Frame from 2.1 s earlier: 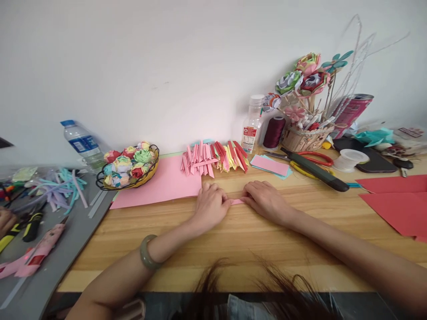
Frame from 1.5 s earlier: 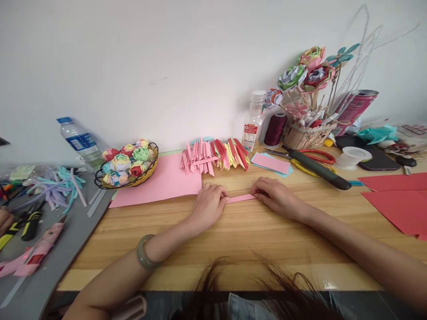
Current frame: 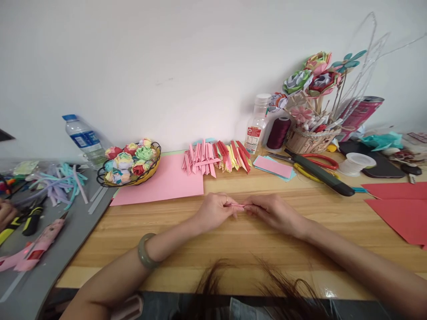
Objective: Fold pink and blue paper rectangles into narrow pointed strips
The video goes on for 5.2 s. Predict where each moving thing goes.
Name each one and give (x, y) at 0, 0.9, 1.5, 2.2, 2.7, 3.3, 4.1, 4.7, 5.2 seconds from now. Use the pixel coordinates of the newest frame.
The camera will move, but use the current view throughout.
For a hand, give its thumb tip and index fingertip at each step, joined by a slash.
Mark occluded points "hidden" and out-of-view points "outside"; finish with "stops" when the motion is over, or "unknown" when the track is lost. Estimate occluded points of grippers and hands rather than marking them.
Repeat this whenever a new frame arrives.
folded pink paper strip: (238, 205) (240, 203) (243, 196) (184, 156) (186, 159) hidden hidden hidden hidden
pink paper rectangle: (274, 166) (274, 166) (274, 166) (274, 166) (269, 164) (270, 165) (254, 182) (238, 198) (244, 205)
left hand: (242, 207)/(241, 217) (239, 203)/(245, 205) (230, 197)/(233, 201) (183, 160)/(183, 156) (176, 163)/(180, 158) (187, 168)/(195, 165) (197, 173)/(206, 177) (238, 212)/(237, 195) (230, 210)/(234, 215)
right hand: (246, 207)/(241, 211) (252, 207)/(243, 209) (261, 196)/(255, 200) (284, 170)/(275, 164) (273, 172)/(271, 163) (278, 172)/(274, 166) unknown

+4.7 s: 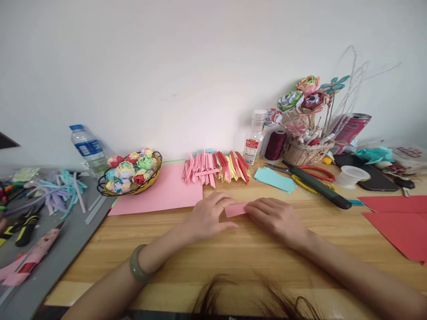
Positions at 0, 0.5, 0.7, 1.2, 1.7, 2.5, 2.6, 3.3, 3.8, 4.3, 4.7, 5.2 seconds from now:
pink paper rectangle: (237, 210) (242, 217) (243, 217) (241, 216) (239, 217) (246, 216) (241, 209) (237, 206) (237, 206) (236, 207) (243, 216) (242, 209)
left hand: (237, 223)/(236, 206) (229, 222)/(233, 227) (227, 222)/(234, 226) (226, 219)/(229, 221) (224, 218)/(226, 217) (235, 227)/(246, 220) (234, 223)/(243, 214) (226, 227)/(230, 218) (226, 227)/(230, 217) (219, 226)/(229, 225) (212, 216)/(231, 220) (232, 220)/(240, 205)
right hand: (254, 213)/(246, 212) (258, 218)/(254, 223) (259, 216)/(260, 221) (254, 210)/(256, 214) (254, 211)/(254, 209) (265, 203)/(261, 200) (264, 204)/(255, 197) (256, 217)/(245, 203) (255, 214)/(246, 204) (261, 208)/(252, 202) (254, 217)/(248, 203) (248, 223)/(246, 223)

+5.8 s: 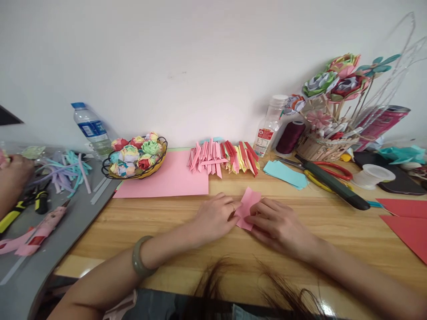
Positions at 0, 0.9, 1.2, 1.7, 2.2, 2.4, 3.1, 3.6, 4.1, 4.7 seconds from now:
pink paper rectangle: (248, 209) (245, 205) (245, 204) (246, 204) (246, 205) (246, 205) (246, 206) (251, 198) (246, 216) (260, 226)
left hand: (239, 215)/(243, 206) (236, 213)/(245, 204) (238, 214)/(246, 206) (239, 217)/(239, 215) (233, 231)/(234, 231) (235, 231)/(240, 222) (237, 235)/(241, 228) (228, 214)/(234, 204) (236, 219)/(239, 213) (241, 218)/(242, 215)
right hand: (250, 225)/(247, 224) (249, 218)/(246, 220) (247, 212)/(251, 218) (245, 217)/(247, 221) (246, 213)/(253, 221) (246, 213)/(253, 221) (249, 214)/(250, 219) (251, 224)/(242, 222) (247, 237)/(237, 230) (252, 204)/(251, 206)

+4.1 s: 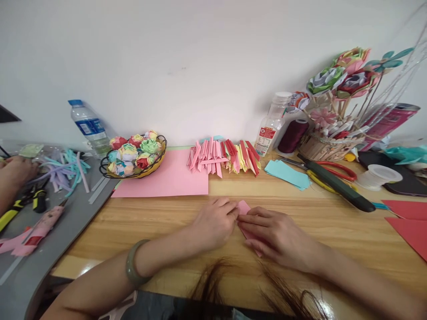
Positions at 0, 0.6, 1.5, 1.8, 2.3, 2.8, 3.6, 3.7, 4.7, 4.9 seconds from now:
pink paper rectangle: (246, 217) (261, 228) (260, 228) (260, 228) (260, 228) (260, 228) (252, 207) stops
left hand: (236, 220)/(239, 213) (241, 219)/(242, 216) (239, 213)/(249, 209) (241, 213)/(246, 209) (237, 213)/(247, 209) (236, 213)/(245, 210) (244, 224)/(245, 223) (243, 224)/(243, 224) (250, 224)/(248, 220) unknown
right hand: (248, 239)/(237, 231) (253, 205)/(251, 206) (253, 208)/(249, 209) (253, 209)/(249, 211) (254, 211)/(249, 213) (260, 214)/(253, 216) (261, 218)/(255, 222) (260, 218)/(255, 223) (255, 213)/(260, 221) (255, 213)/(260, 221)

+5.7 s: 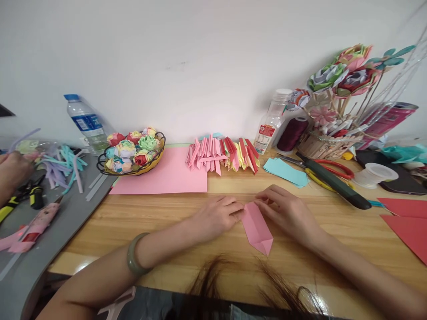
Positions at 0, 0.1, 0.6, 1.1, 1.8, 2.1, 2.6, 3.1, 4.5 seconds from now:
left hand: (240, 218)/(245, 213) (240, 219)/(245, 213) (242, 217)/(246, 210) (252, 218)/(241, 210) (242, 214)/(242, 214) (243, 214)/(241, 214) (245, 217)/(240, 219) (246, 223)/(249, 216) (243, 220)/(251, 213)
right hand: (257, 204)/(255, 206) (256, 202)/(258, 206) (257, 207)/(255, 211) (257, 210)/(254, 210) (253, 210)/(247, 209) (253, 212)/(247, 209) (255, 215)/(246, 209) (263, 202)/(260, 205) (258, 216)/(253, 218)

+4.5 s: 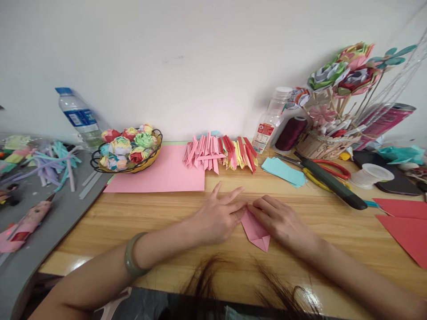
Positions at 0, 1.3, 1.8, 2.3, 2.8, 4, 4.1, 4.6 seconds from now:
pink paper rectangle: (254, 228) (256, 229) (255, 227) (247, 201) stops
left hand: (239, 219)/(248, 212) (241, 219)/(248, 213) (239, 220)/(247, 213) (238, 211)/(234, 207) (240, 210)/(238, 210) (236, 204)/(235, 210) (237, 204)/(234, 210) (234, 204)/(238, 202)
right hand: (255, 215)/(250, 217) (257, 212)/(243, 209) (274, 209)/(266, 217) (264, 208)/(259, 203) (263, 205)/(260, 208) (259, 198)/(264, 204) (259, 197)/(264, 204) (265, 200)/(260, 201)

